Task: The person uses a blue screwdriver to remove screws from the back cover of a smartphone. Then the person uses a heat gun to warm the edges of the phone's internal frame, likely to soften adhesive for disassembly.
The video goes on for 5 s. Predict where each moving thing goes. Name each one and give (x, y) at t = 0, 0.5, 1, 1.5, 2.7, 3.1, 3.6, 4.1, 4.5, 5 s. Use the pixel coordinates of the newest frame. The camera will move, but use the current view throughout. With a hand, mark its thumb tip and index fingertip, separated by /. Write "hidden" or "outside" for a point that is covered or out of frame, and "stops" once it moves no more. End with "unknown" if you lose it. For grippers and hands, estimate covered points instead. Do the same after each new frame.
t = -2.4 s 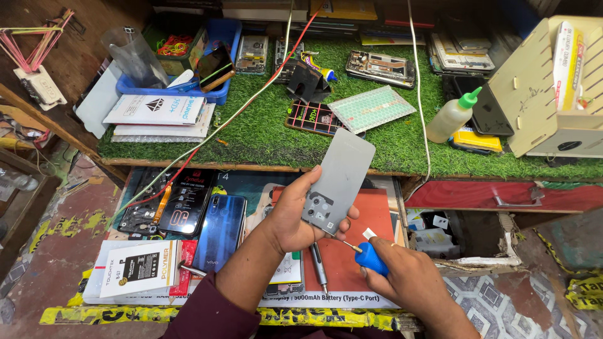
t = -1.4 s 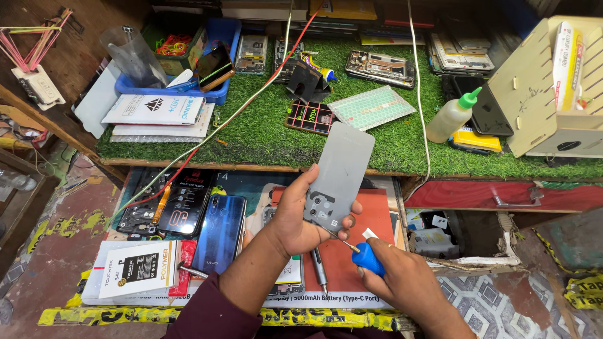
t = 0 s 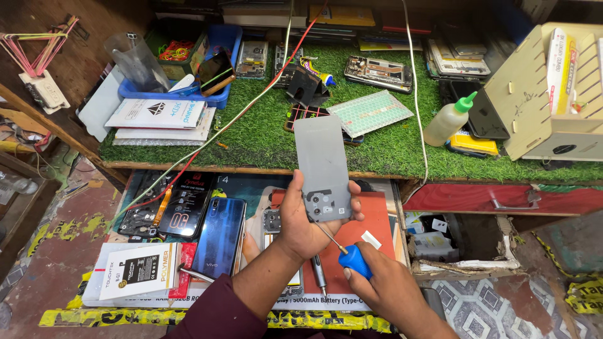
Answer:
gray phone back cover: (322, 169) (332, 174) (334, 175) (331, 173) (339, 179) stops
left hand: (296, 171)/(342, 171) (305, 170)/(349, 175) (307, 173)/(352, 176) (304, 172)/(350, 175) (311, 176)/(358, 182) (311, 176)/(356, 176) (309, 178)/(352, 176) stops
right hand: (348, 272)/(355, 244) (350, 274)/(357, 246) (350, 271)/(358, 242) (351, 275)/(358, 244) (351, 277)/(359, 256) (353, 274)/(360, 248) (351, 277)/(358, 257) (350, 278)/(358, 263) (350, 278)/(355, 256) (351, 278)/(357, 262)

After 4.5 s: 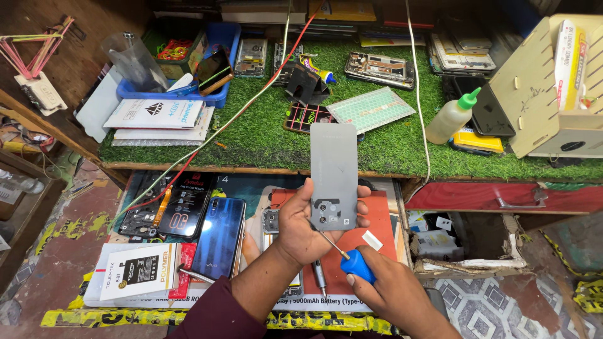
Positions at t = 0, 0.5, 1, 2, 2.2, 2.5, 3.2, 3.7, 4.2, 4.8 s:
gray phone back cover: (334, 176) (334, 176) (334, 177) (332, 176) (329, 175) (329, 175) (320, 185) (303, 180) (301, 180) (307, 181)
blue-handled screwdriver tool: (356, 265) (356, 267) (357, 268) (354, 267) (355, 265) (354, 267) (351, 263) (343, 266) stops
left hand: (306, 177)/(353, 175) (305, 177)/(353, 176) (305, 176)/(354, 176) (304, 176)/(352, 176) (303, 177)/(348, 173) (304, 178)/(349, 173) (279, 171)/(334, 156) (264, 174)/(315, 151) (263, 180)/(311, 152) (269, 175)/(323, 158)
right hand: (351, 278)/(356, 256) (352, 279)/(358, 262) (353, 281)/(358, 263) (350, 280)/(356, 262) (351, 278)/(354, 258) (350, 281)/(355, 262) (348, 274)/(350, 256) (339, 276)/(342, 256) (340, 277)/(341, 260) (340, 278)/(344, 261)

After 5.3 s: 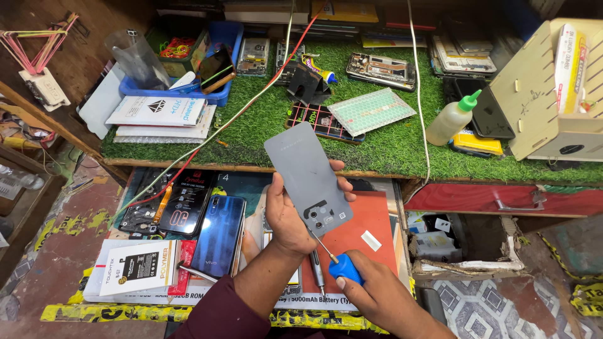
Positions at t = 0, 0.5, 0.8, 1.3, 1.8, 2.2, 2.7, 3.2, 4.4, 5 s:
gray phone back cover: (308, 179) (295, 175) (297, 178) (292, 173) (277, 170) (316, 200) (321, 222) (326, 215) stops
blue-handled screwdriver tool: (344, 269) (341, 272) (342, 268) (343, 271) (353, 260) (393, 200) (363, 97) (391, 106) stops
opened smartphone with exposed white battery: (269, 239) (269, 239) (269, 239) (269, 239) (269, 239) (269, 239) (269, 239) (269, 239) (300, 243) (304, 266)
gray pen-shaped electric screwdriver: (316, 264) (316, 264) (316, 264) (316, 264) (316, 264) (316, 264) (316, 264) (316, 264) (358, 210) (409, 216)
left hand: (275, 170)/(324, 155) (266, 168)/(314, 147) (272, 171)/(321, 153) (262, 166)/(306, 143) (253, 161)/(297, 138) (314, 186)/(330, 183) (330, 223)/(327, 209) (296, 256)/(252, 204) (290, 197)/(324, 198) (306, 212)/(344, 222)
right hand: (341, 280)/(345, 268) (340, 282)/(344, 271) (340, 278)/(343, 259) (341, 283)/(344, 267) (350, 269)/(356, 255) (390, 208)/(394, 196) (370, 113)/(372, 84) (337, 207)/(336, 183) (366, 236)/(361, 233) (390, 226)/(406, 214)

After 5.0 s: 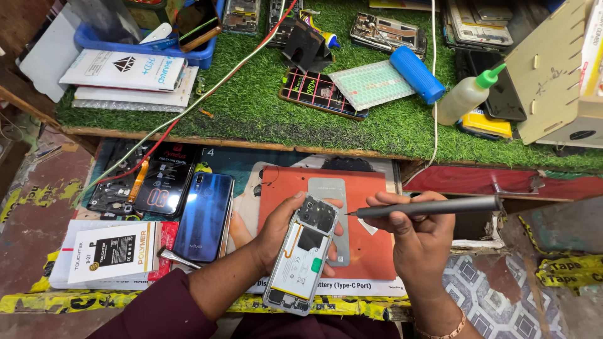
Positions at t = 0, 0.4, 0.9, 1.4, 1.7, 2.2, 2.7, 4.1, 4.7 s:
gray pen-shaped electric screwdriver: (426, 207) (417, 207) (413, 207) (408, 219) (412, 214) (414, 217) (410, 217) (409, 217) (403, 225)
left hand: (302, 192)/(343, 204) (305, 195)/(347, 209) (306, 196)/(347, 211) (303, 195)/(342, 210) (303, 196)/(339, 211) (299, 193)/(338, 209) (300, 193)/(338, 210) (303, 197)/(340, 210) (303, 197)/(337, 214)
right hand: (396, 213)/(412, 199) (387, 216)/(406, 199) (386, 215)/(406, 198) (372, 223)/(391, 209) (372, 222)/(391, 209) (372, 223)/(389, 210) (372, 223)/(388, 209) (373, 221)/(388, 208) (366, 230)/(382, 216)

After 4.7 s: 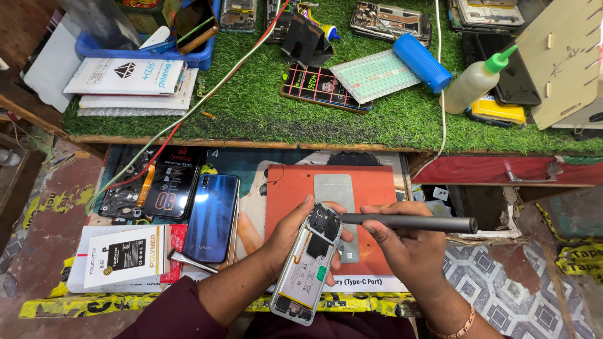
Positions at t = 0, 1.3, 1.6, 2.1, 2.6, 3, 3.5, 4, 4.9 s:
gray pen-shaped electric screwdriver: (407, 222) (410, 217) (411, 218) (412, 213) (405, 222) (404, 223) (409, 218) (409, 215) (411, 207)
left hand: (307, 195)/(342, 211) (308, 195)/(343, 212) (308, 195)/(343, 213) (312, 198)/(345, 216) (313, 199)/(342, 216) (314, 199)/(340, 215) (314, 197)/(345, 217) (315, 199)/(347, 221) (315, 200)/(347, 222)
right hand: (371, 227)/(387, 212) (374, 222)/(387, 209) (374, 221)/(388, 208) (377, 218)/(394, 203) (369, 225)/(385, 211) (368, 227)/(380, 213) (371, 221)/(386, 209) (373, 219)/(388, 206) (382, 214)/(383, 201)

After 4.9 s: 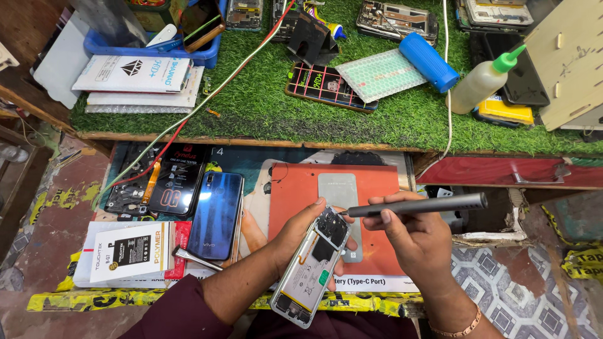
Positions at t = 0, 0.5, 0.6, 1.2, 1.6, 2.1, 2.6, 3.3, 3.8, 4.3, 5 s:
gray pen-shaped electric screwdriver: (416, 206) (420, 208) (419, 208) (413, 211) (410, 216) (414, 216) (411, 216) (413, 219) (409, 213) (403, 220) (404, 219)
right hand: (387, 213)/(387, 200) (390, 212)/(394, 197) (389, 213)/(391, 198) (381, 215)/(385, 202) (377, 220)/(381, 204) (382, 219)/(386, 204) (381, 219)/(385, 204) (382, 220)/(385, 204) (381, 219)/(382, 203) (373, 226)/(375, 209) (374, 223)/(375, 208)

